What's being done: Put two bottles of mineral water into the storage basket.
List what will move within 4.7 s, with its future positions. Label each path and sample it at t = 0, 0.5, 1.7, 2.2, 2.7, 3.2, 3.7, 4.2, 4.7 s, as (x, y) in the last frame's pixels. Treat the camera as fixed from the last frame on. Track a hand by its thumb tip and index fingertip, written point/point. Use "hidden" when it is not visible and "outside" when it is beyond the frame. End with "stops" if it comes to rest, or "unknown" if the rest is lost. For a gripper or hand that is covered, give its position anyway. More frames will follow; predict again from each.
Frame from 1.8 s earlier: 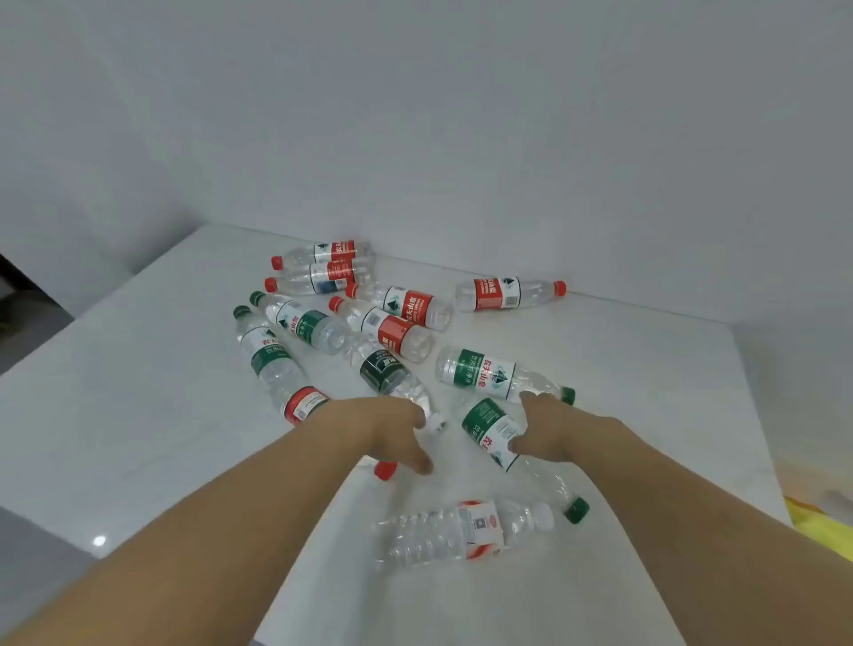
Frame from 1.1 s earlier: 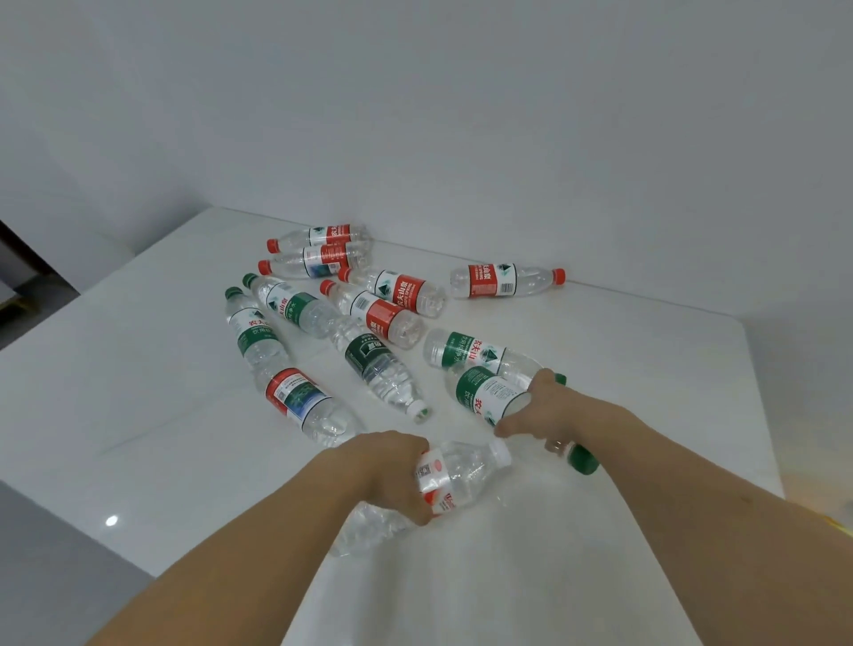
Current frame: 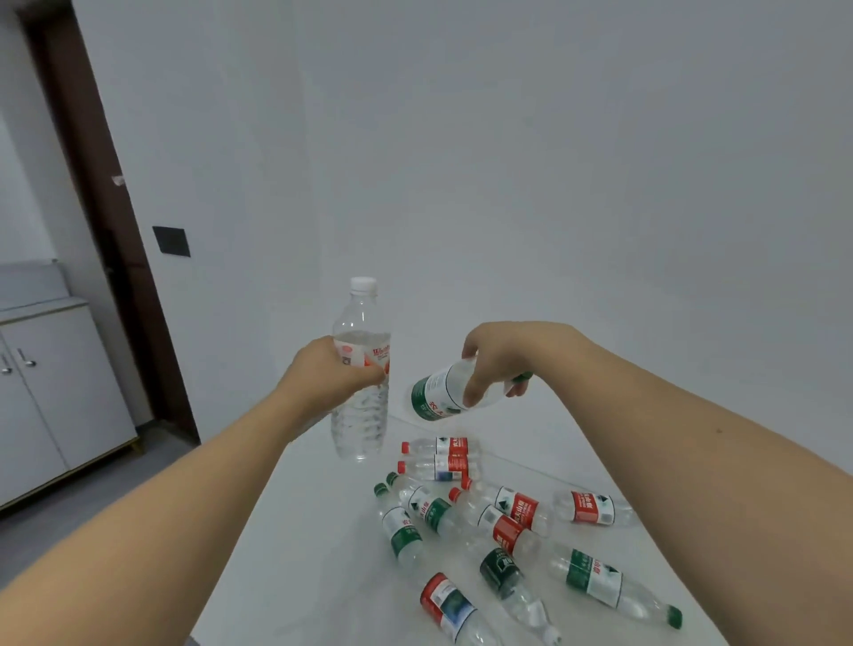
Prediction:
clear water bottle with white cap and orange-white label: (361, 373) (229, 316) (7, 256) outside outside outside outside outside (9, 259)
water bottle with green cap and green-white label: (460, 388) (317, 317) (72, 258) (15, 252) (16, 240) (25, 228) (9, 215) (20, 236) (31, 260)
left hand: (378, 378)/(376, 369) (260, 321)/(252, 316) (51, 268)/(44, 260) (2, 255)/outside (1, 241)/outside (7, 228)/(3, 225) outside (10, 241)/(4, 239) (19, 273)/(16, 267)
right hand: (463, 405)/(468, 364) (322, 312)/(336, 286) (82, 252)/(99, 240) (28, 243)/(42, 236) (25, 235)/(38, 227) (33, 224)/(42, 218) (15, 214)/(23, 208) (20, 234)/(26, 228) (31, 258)/(33, 249)

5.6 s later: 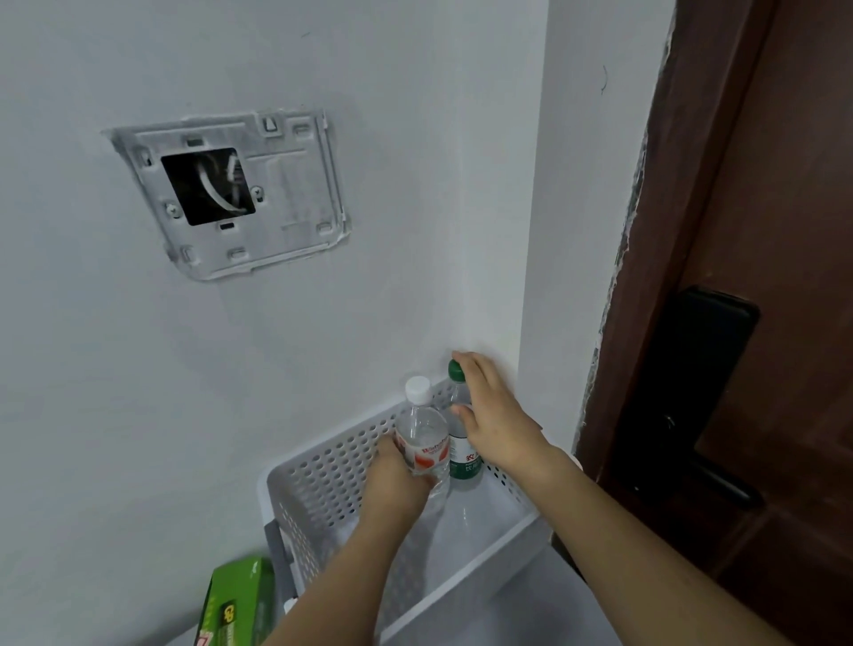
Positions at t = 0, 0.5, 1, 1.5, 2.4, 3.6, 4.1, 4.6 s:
clear water bottle with white cap and orange-white label: (424, 448) (426, 450) (427, 457) (444, 518) outside hidden hidden hidden
water bottle with green cap and green-white label: (462, 429) (465, 431) (467, 434) (477, 459) (477, 459) hidden hidden hidden
left hand: (435, 472)/(411, 441) (440, 478)/(411, 445) (447, 486)/(404, 448) (478, 424)/(446, 370) unknown
right hand: (456, 402)/(456, 347) (458, 405)/(457, 352) (466, 416)/(460, 360) (573, 433)/(577, 372) unknown

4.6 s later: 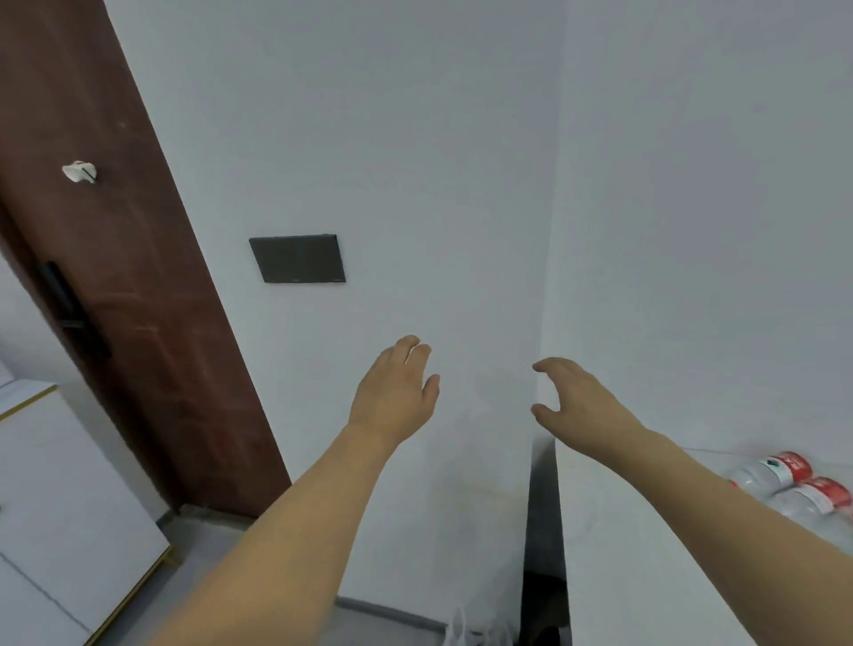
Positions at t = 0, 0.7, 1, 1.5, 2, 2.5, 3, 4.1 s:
left hand: (433, 375)/(424, 347) (739, 449)/(697, 424) (847, 482)/(808, 490) outside (821, 572)/(831, 596) (769, 568)/(766, 593) (795, 570)/(793, 576) outside
right hand: (537, 402)/(536, 362) outside outside outside outside/(820, 539) (835, 578)/(817, 538) outside/(843, 552) outside

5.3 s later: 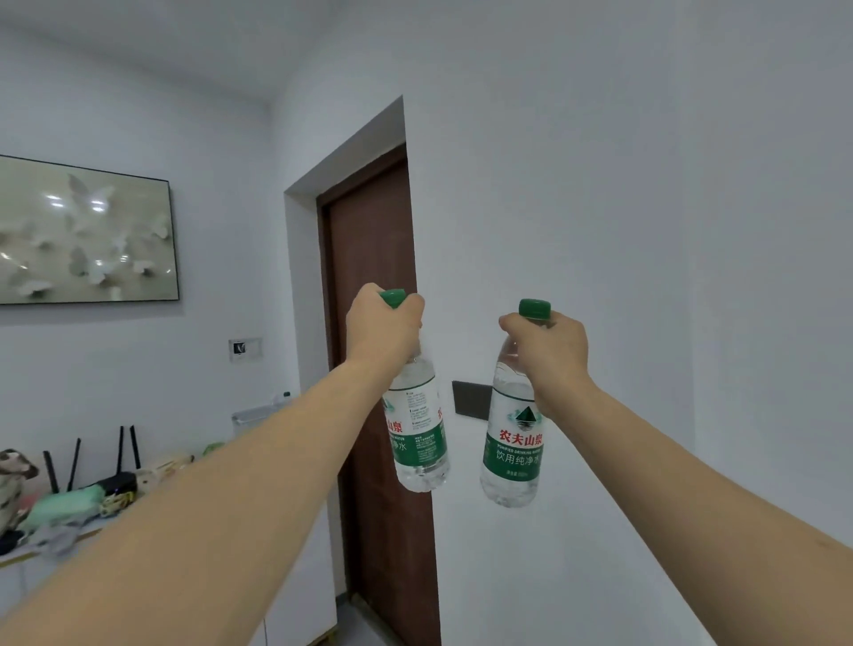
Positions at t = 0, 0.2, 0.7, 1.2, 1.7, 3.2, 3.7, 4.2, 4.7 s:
water bottle with green cap and green-white label: (412, 397) (334, 371) (198, 362) (207, 373) (225, 362) (243, 417) (245, 424) stops
water bottle with green cap and green-white label: (517, 406) (416, 378) (259, 366) (242, 367) (255, 362) (259, 399) (259, 412) stops
left hand: (412, 298)/(402, 299) (345, 295)/(338, 293) (218, 307)/(217, 307) (219, 336)/(216, 336) (223, 332)/(219, 332) (243, 404)/(242, 402) (248, 410)/(244, 406) stops
right hand: (503, 323)/(505, 331) (421, 316)/(425, 323) (284, 321)/(287, 324) (265, 335)/(268, 337) (263, 336)/(269, 339) (253, 391)/(256, 387) (254, 405)/(253, 398) stops

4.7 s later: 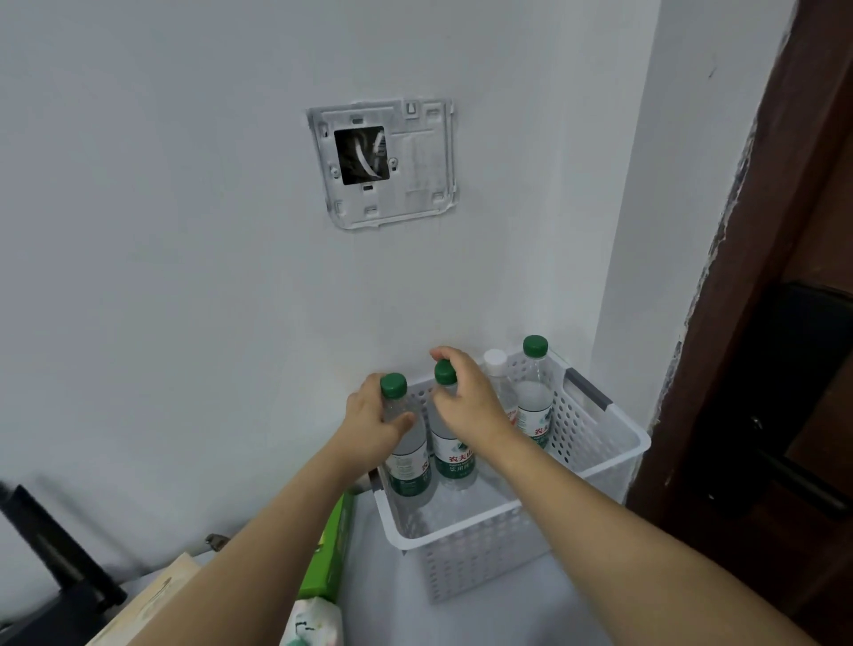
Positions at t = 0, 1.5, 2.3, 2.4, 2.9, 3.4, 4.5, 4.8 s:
water bottle with green cap and green-white label: (405, 444) (399, 422) stops

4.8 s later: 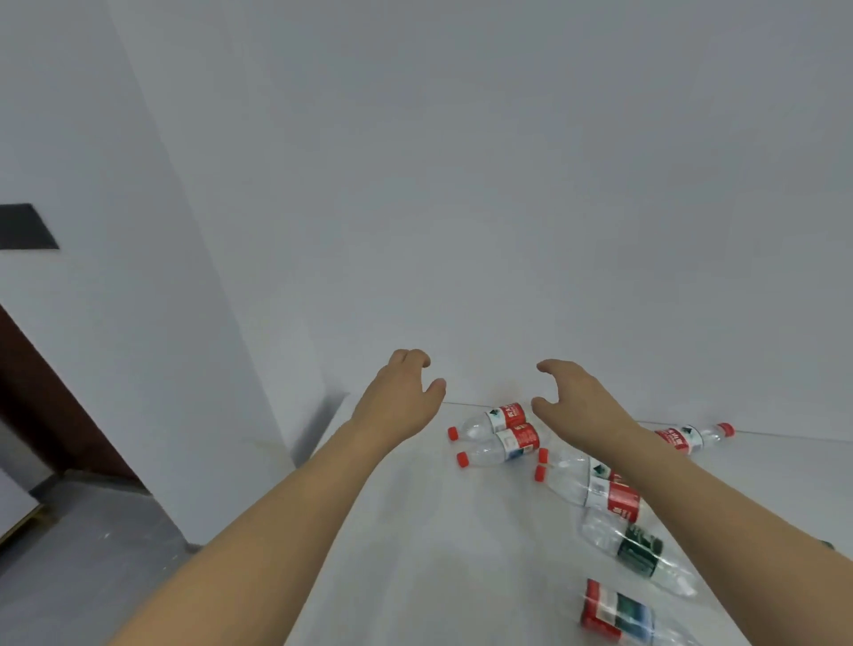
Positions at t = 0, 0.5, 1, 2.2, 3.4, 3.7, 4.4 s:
water bottle with white cap and dark green label: (642, 553) (642, 553) (659, 562) (669, 532) (634, 408) (535, 407) outside
water bottle with green cap and green-white label: (737, 534) (737, 534) (761, 530) (775, 497) (849, 411) (732, 414) (211, 394)
left hand: (438, 375)/(426, 359) (562, 423)/(556, 429) (683, 549)/(683, 523) (728, 534)/(696, 502) (698, 380)/(667, 375) (594, 352)/(558, 338) outside
right hand: (534, 397)/(539, 362) (687, 461)/(676, 428) (766, 532)/(744, 495) (808, 509)/(779, 481) (804, 328)/(805, 340) (693, 304)/(689, 313) (145, 273)/(164, 289)

